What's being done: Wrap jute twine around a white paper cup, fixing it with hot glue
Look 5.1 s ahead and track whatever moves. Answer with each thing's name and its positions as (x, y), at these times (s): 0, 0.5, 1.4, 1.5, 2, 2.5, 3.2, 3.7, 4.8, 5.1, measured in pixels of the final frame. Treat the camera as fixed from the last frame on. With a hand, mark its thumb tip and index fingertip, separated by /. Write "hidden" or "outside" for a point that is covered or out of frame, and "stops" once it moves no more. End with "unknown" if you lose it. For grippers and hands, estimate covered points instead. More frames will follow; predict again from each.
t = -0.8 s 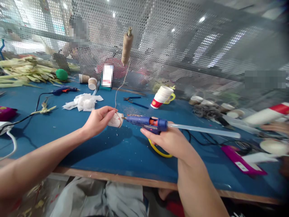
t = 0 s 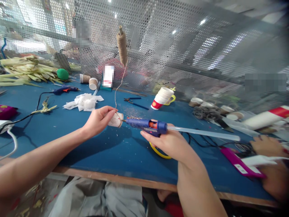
blue hot glue gun: (149, 125) (151, 123) (151, 123) (152, 124) (152, 125) (152, 125) (151, 127) (153, 124) stops
left hand: (115, 111)/(117, 113) (115, 114)/(118, 114) (116, 114)/(118, 114) (116, 114)/(118, 114) (115, 112)/(118, 113) (116, 113)/(117, 113) (116, 111)/(117, 113) (116, 116)/(119, 115) (118, 119)/(121, 117) (118, 121)/(121, 118)
right hand: (142, 132)/(148, 135) (143, 129)/(150, 134) (143, 129)/(151, 134) (144, 130)/(151, 134) (144, 132)/(151, 137) (144, 131)/(151, 136) (143, 133)/(149, 137) (144, 130)/(151, 134) (147, 131)/(155, 140) (146, 130)/(154, 138)

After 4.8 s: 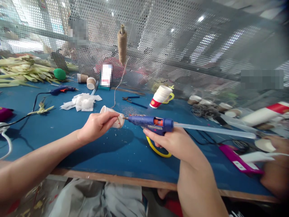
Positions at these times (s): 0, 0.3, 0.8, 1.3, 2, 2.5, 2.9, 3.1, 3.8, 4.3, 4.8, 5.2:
small white paper cup: (115, 119) (115, 119) (115, 119) (114, 119) (115, 120) (120, 128) (121, 131) (120, 131) (120, 130) (120, 129) (119, 128) (118, 126)
blue hot glue gun: (153, 124) (152, 122) (153, 124) (156, 117) (144, 110) (148, 114) stops
jute twine strand: (114, 101) (114, 101) (115, 101) (115, 101) (114, 100) (115, 105) (124, 107) (127, 104) (126, 108) (124, 109) (121, 110) (119, 107)
left hand: (115, 119)/(119, 116) (116, 120)/(118, 117) (115, 118)/(118, 116) (113, 116)/(117, 114) (115, 120)/(118, 117) (121, 133)/(126, 131) (120, 125)/(124, 121) (120, 124)/(122, 120) (120, 126)/(123, 123) (119, 125)/(122, 123) (118, 122)/(120, 120) (117, 116)/(119, 116)
right hand: (145, 130)/(153, 139) (144, 129)/(152, 137) (144, 131)/(153, 138) (147, 127)/(150, 130) (145, 110)/(146, 116) (121, 110)/(113, 123) (129, 109)/(130, 111) (133, 107)/(134, 109) (130, 110)/(131, 112) (127, 112)/(128, 115) (123, 116)/(125, 118) (120, 118)/(123, 120)

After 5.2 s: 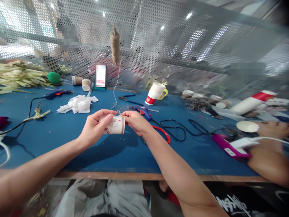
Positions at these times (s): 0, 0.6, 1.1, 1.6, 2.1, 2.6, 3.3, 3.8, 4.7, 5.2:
small white paper cup: (115, 125) (116, 119) (113, 122) (116, 123) (115, 122) (114, 120) (109, 115) stops
blue hot glue gun: (143, 112) (143, 112) (143, 112) (143, 112) (141, 110) (152, 96) (143, 113) (143, 114) (144, 116) (144, 117)
jute twine strand: (116, 106) (115, 104) (115, 103) (112, 104) (111, 103) (110, 101) stops
left hand: (113, 115)/(116, 115) (114, 125)/(119, 117) (116, 118)/(118, 112) (117, 123)/(122, 117) (114, 120)/(119, 118) (112, 119)/(116, 116) (111, 117)/(115, 113) stops
right hand: (117, 117)/(120, 119) (130, 108)/(129, 117) (123, 119)/(125, 123) (125, 111)/(116, 116) (144, 114)/(146, 114) (146, 105)/(147, 105) (136, 121)/(140, 126) (136, 123)/(143, 129) (138, 125)/(144, 130) (138, 126)/(145, 132)

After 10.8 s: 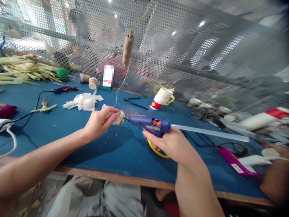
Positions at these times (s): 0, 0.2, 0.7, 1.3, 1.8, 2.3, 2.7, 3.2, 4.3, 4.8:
left hand: (115, 114)/(118, 112) (115, 114)/(118, 112) (115, 113)/(117, 112) (118, 118)/(120, 115) (116, 113)/(117, 112) (116, 113)/(117, 112) (117, 116)/(119, 114) (118, 121)/(121, 118) stops

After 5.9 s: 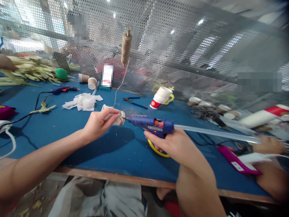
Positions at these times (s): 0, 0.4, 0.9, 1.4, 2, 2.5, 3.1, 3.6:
small white paper cup: (115, 116) (114, 116) (115, 115) (118, 119) (123, 128) stops
blue hot glue gun: (154, 125) (151, 126) (157, 103) (146, 112) (156, 114) hidden hidden hidden
jute twine strand: (115, 99) (115, 99) (114, 98) (116, 98) (120, 107) (126, 105) (127, 107) (126, 109)
left hand: (115, 116)/(118, 113) (115, 114)/(117, 112) (116, 116)/(119, 114) (119, 124)/(123, 121) (123, 135)/(128, 132) (121, 126)/(124, 120) (121, 128)/(125, 123) (119, 129)/(124, 126)
right hand: (145, 133)/(156, 144) (145, 134)/(149, 139) (152, 106)/(153, 111) (144, 110)/(147, 115) (125, 119)/(122, 118) (134, 113)/(135, 114) (131, 113)/(132, 114) (129, 115)/(131, 116)

